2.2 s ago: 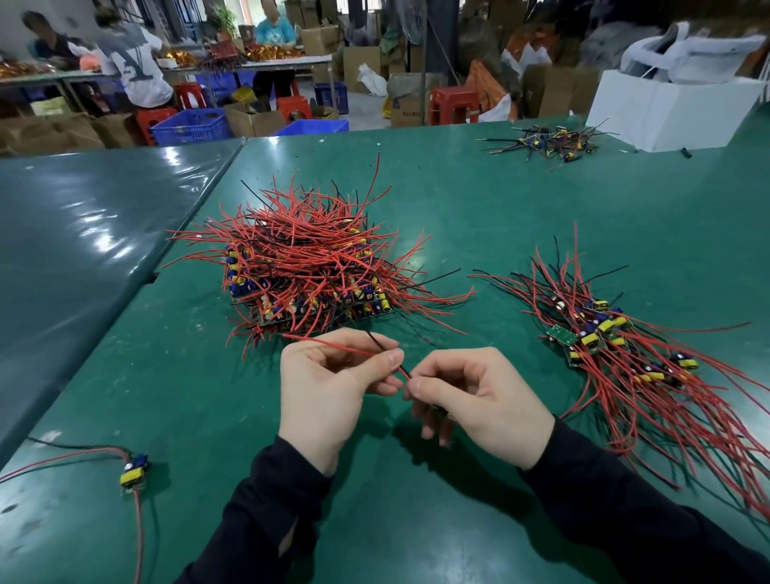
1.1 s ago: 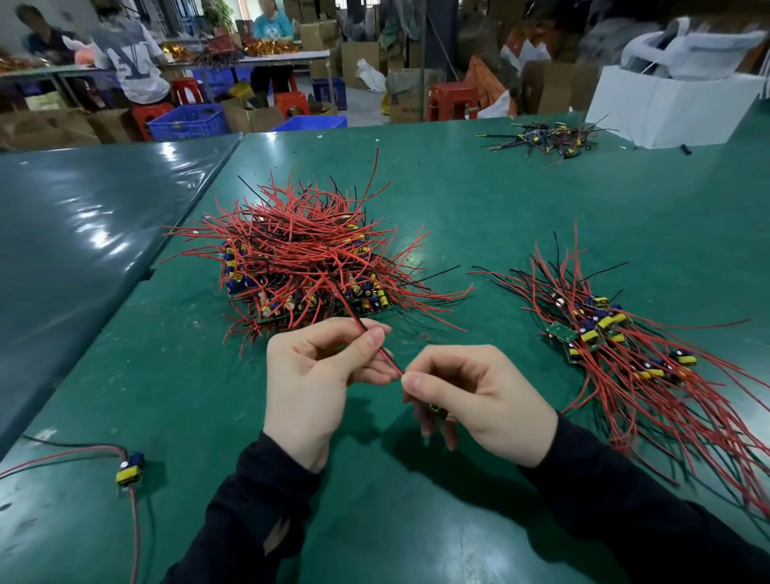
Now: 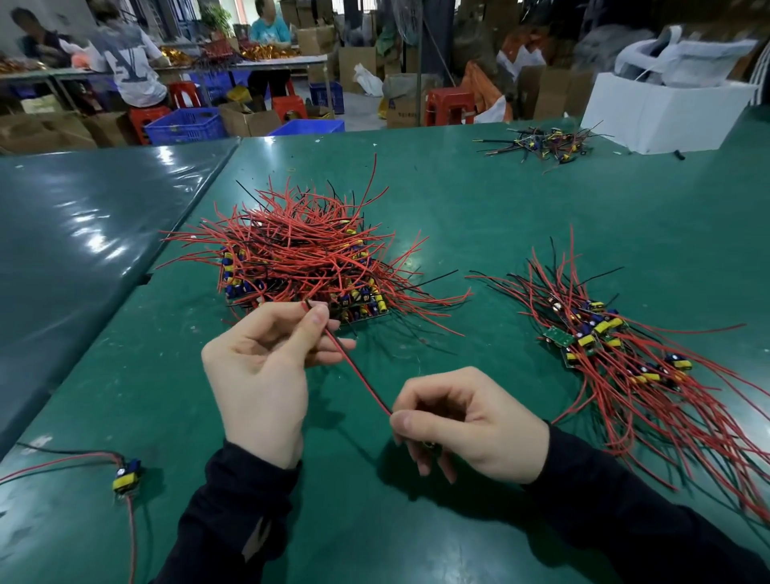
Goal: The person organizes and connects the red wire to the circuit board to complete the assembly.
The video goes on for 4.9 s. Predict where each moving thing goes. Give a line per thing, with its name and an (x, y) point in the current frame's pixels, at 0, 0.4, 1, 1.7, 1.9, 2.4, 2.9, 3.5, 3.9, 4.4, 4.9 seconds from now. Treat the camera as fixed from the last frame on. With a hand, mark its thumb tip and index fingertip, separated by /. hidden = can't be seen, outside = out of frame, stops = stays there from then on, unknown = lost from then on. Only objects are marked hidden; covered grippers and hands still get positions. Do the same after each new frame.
small circuit board with red and black wires: (427, 441) (432, 445) (437, 403) (409, 400) (427, 392) (447, 340) (437, 346) (443, 343) (452, 348) (469, 332) (464, 337)
left hand: (323, 307)/(324, 312) (314, 299)/(320, 295) (408, 351)/(415, 353) (273, 285)/(293, 285) (354, 309)/(340, 272) (460, 381)/(466, 385) (422, 370)/(441, 381) (404, 367)/(413, 381) (396, 367)/(407, 389) (382, 362)/(394, 383) (366, 359)/(379, 376)
right hand: (389, 414)/(401, 436) (389, 418)/(403, 439) (409, 374)/(412, 395) (386, 406)/(379, 403) (410, 367)/(406, 364) (454, 334)/(455, 325) (442, 341)/(428, 340) (422, 365)/(430, 344) (422, 371)/(443, 346) (438, 348)/(461, 325) (438, 361)/(452, 329)

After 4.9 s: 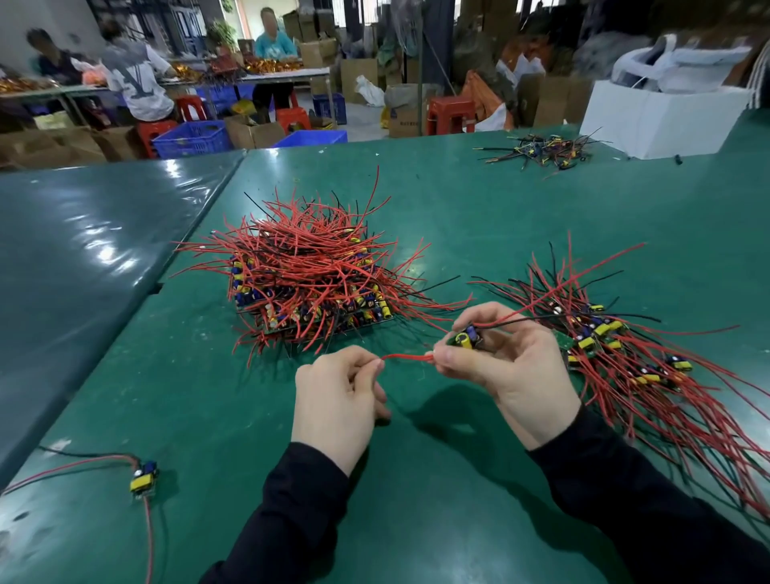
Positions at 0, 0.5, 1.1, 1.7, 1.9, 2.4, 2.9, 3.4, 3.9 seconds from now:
small circuit board with red and black wires: (466, 338) (508, 307) (474, 338) (614, 349) (616, 348) (616, 348) (616, 348) (616, 348) hidden
panel of circuit boards with red wires: (303, 258) (303, 258) (303, 258) (303, 258) (303, 258) (303, 258) (296, 262) (310, 269) (348, 280)
left hand: (372, 363)/(384, 379) (352, 368)/(375, 352) (374, 365)/(390, 384) (402, 353)/(414, 382) (363, 339)/(385, 354) (200, 323)/(243, 344) (219, 318)/(220, 303) (263, 239)/(245, 246) (291, 205)/(307, 220)
right hand: (441, 362)/(454, 331) (475, 320)/(501, 298) (444, 368)/(461, 338) (607, 350)/(611, 342) (541, 276)/(554, 276) (291, 251)/(332, 231) (303, 231)/(314, 229) (348, 284)/(345, 273) (525, 170)/(512, 164)

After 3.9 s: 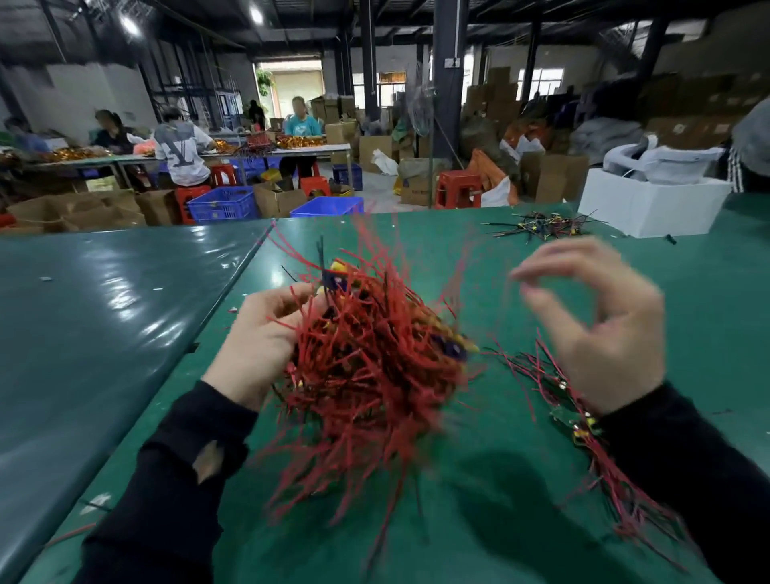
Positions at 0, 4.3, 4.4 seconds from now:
panel of circuit boards with red wires: (373, 355) hidden (364, 531)
right hand: (521, 281)/(510, 277) (474, 481)/(473, 482) (458, 531)/(450, 525)

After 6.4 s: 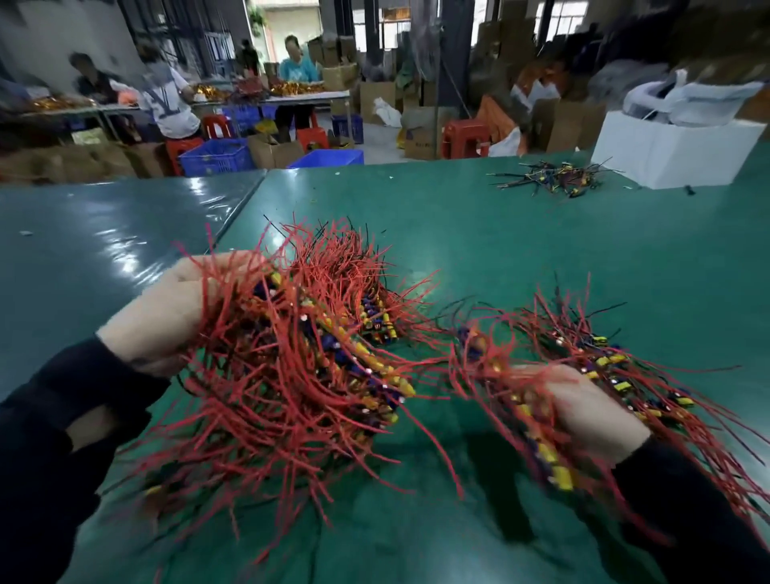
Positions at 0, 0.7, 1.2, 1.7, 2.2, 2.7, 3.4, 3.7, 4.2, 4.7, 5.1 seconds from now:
narrow strip of circuit boards with red wires: hidden hidden (509, 401) (496, 426) (449, 422) (449, 457) (445, 464) (444, 478) (437, 438) stops
small circuit board with red and black wires: hidden hidden (460, 311) (417, 372) (382, 374) (380, 392) (374, 398) (337, 382) (267, 322) (408, 392) (424, 381)

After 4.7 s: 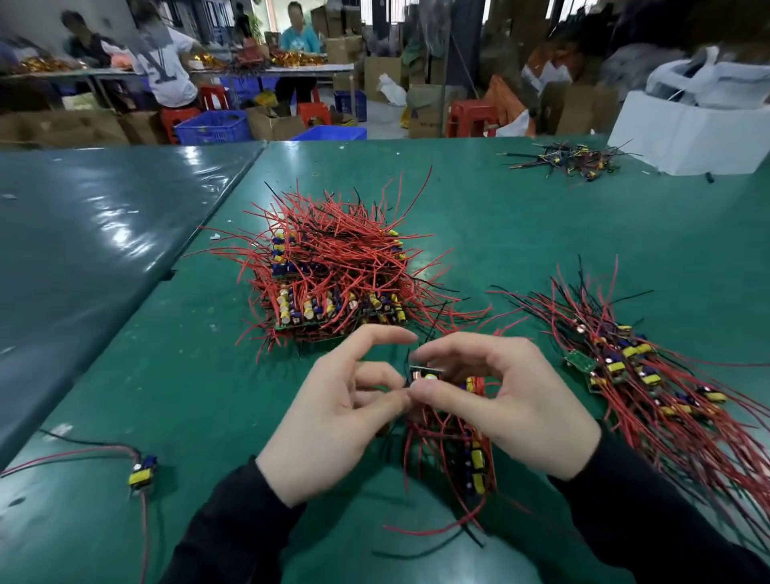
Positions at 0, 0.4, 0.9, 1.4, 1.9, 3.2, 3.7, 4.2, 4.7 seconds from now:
small circuit board with red and black wires: (425, 378) (445, 366) (422, 376) (413, 398) (413, 413) (414, 419) (406, 430) (414, 415) (420, 406)
left hand: (412, 388)/(416, 338) (285, 298)/(334, 280) (415, 374)/(428, 354) (402, 370)/(408, 367) (376, 353)/(380, 353) (329, 327)/(361, 330) (307, 332)/(308, 345) (291, 297)/(346, 306) (400, 363)/(418, 376)
right hand: (406, 389)/(410, 371) (442, 382)/(434, 367) (408, 385)/(410, 378) (399, 405)/(409, 406) (392, 418)/(407, 412) (399, 404)/(401, 421) (388, 415)/(386, 425) (396, 395)/(401, 414) (403, 383)/(412, 409)

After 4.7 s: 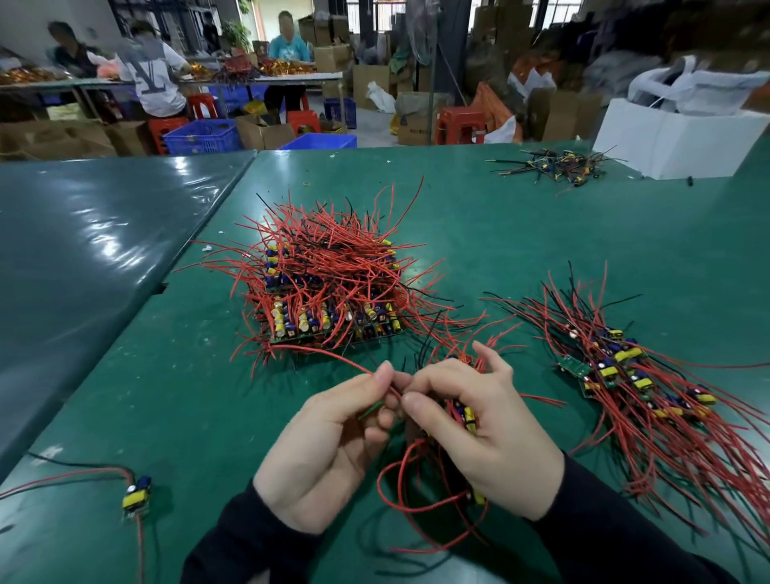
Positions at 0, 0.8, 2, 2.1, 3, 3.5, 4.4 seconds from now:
small circuit board with red and black wires: (419, 419) (414, 435) (409, 460) (413, 437) (444, 377) (457, 346) (445, 361)
left hand: (397, 376)/(415, 388) (362, 357)/(361, 371) (318, 336)/(339, 335) (331, 332)/(367, 341) (456, 421)/(441, 432) (455, 415)/(448, 438) (407, 407)/(410, 400)
right hand: (401, 396)/(410, 422) (400, 409)/(398, 420) (380, 431)/(387, 458) (388, 409)/(389, 424) (439, 359)/(435, 367) (435, 372)/(447, 334) (424, 382)/(444, 350)

